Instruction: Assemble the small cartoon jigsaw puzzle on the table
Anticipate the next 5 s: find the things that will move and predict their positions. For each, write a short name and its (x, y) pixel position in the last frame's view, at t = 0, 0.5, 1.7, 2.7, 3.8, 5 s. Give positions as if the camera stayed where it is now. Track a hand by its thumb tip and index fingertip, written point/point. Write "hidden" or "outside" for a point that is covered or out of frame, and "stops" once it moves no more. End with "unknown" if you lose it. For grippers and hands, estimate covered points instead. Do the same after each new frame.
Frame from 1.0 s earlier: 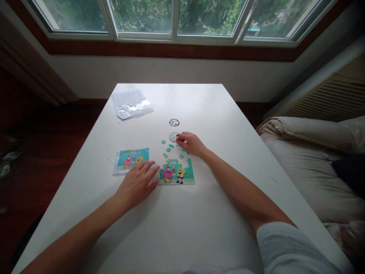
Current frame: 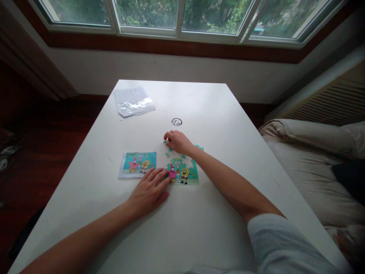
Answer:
small turquoise jigsaw piece: (165, 142) (166, 142) (166, 146) (165, 157) (161, 160) (161, 160)
right hand: (167, 144)/(164, 140) (168, 146)/(166, 144) (168, 148)/(167, 145) (167, 159)/(165, 160) (168, 156)/(165, 154) (166, 155)/(160, 154)

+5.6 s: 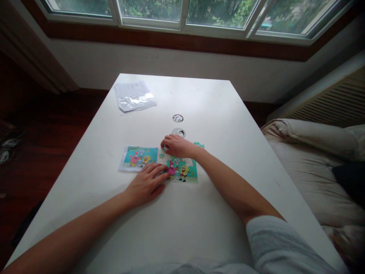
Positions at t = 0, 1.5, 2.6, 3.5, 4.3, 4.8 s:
right hand: (166, 152)/(162, 148) (171, 154)/(167, 155) (168, 154)/(163, 154) (170, 156)/(167, 157) (172, 150)/(171, 152) (174, 161)/(169, 160)

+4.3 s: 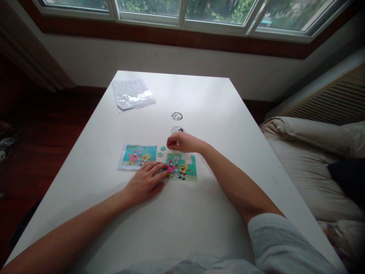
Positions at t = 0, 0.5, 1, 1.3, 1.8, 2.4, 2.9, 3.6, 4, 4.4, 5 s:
partly assembled cartoon jigsaw puzzle: (179, 167) (179, 167) (179, 167) (176, 172) (175, 171) (175, 171) (175, 171) (175, 172) (172, 175) stops
small turquoise jigsaw piece: (160, 155) (160, 155) (160, 155) (160, 155) (163, 157) (159, 162) (156, 162) (158, 161) (157, 160) (155, 161) (156, 162)
small turquoise jigsaw piece: (169, 147) (169, 154) (169, 158) hidden hidden hidden hidden hidden hidden hidden hidden
left hand: (162, 183)/(171, 173) (163, 182)/(172, 173) (163, 182)/(172, 172) (158, 169)/(162, 159) (160, 171)/(165, 159) (160, 164)/(159, 161) (151, 162)/(160, 159) (155, 161)/(159, 159) (157, 162)/(158, 157) (155, 161)/(157, 159) (157, 162)/(157, 160)
right hand: (171, 148)/(170, 150) (173, 158)/(169, 157) (173, 164)/(167, 161) (173, 168)/(167, 164) (175, 163)/(172, 164) (174, 163)/(171, 163) (174, 163)/(171, 163) (173, 166)/(170, 163) (172, 169)/(167, 167) stops

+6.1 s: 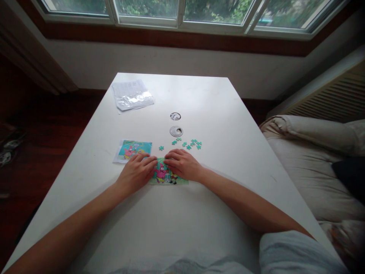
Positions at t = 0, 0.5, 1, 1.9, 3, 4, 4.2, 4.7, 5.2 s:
partly assembled cartoon jigsaw puzzle: (168, 173) (175, 170) stops
small turquoise jigsaw piece: hidden hidden hidden hidden hidden (199, 147) (199, 147) (196, 145) (188, 146)
left hand: (154, 169)/(161, 163) (162, 174)/(165, 161) (161, 171)/(165, 158) (155, 167)/(159, 163) (160, 184)/(171, 178) stops
right hand: (168, 167)/(164, 163) (176, 152)/(173, 151) (183, 143)/(180, 140) (185, 144)/(184, 142) (192, 140)/(188, 138) (203, 140)/(202, 141) (199, 142)/(198, 142) (196, 146)/(196, 144) (189, 147)/(187, 144)

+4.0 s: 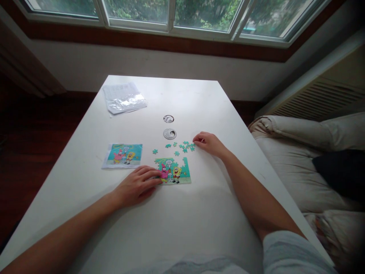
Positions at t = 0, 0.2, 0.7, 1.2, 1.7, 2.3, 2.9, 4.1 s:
small turquoise jigsaw piece: (192, 149) (192, 149) (189, 147) (181, 149) (170, 159) (153, 162) stops
left hand: (153, 187)/(163, 183) (153, 187)/(163, 183) (153, 187)/(163, 183) (153, 187)/(163, 182) (154, 184)/(162, 180) (148, 168)/(150, 168) (149, 169)/(153, 166) (150, 171)/(157, 164)
right hand: (195, 142)/(194, 143) (192, 144)/(191, 144) (188, 148)/(189, 146) (182, 149)/(180, 147) (173, 159)/(172, 159) (158, 160)/(154, 162) (166, 159)/(164, 160) (170, 172)/(166, 165)

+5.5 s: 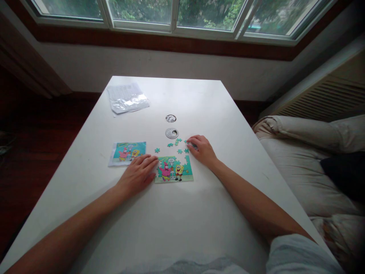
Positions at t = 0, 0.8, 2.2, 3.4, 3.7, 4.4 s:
small turquoise jigsaw piece: (187, 145) (180, 143) (177, 144) (172, 150) (172, 151) (160, 155)
left hand: (155, 173)/(161, 162) (155, 178)/(161, 176) (157, 185)/(166, 180) stops
right hand: (189, 145)/(186, 143) (180, 144)/(180, 143) (178, 146)/(176, 145) (176, 151)/(171, 151) (177, 152)/(171, 154) (164, 157)/(159, 156)

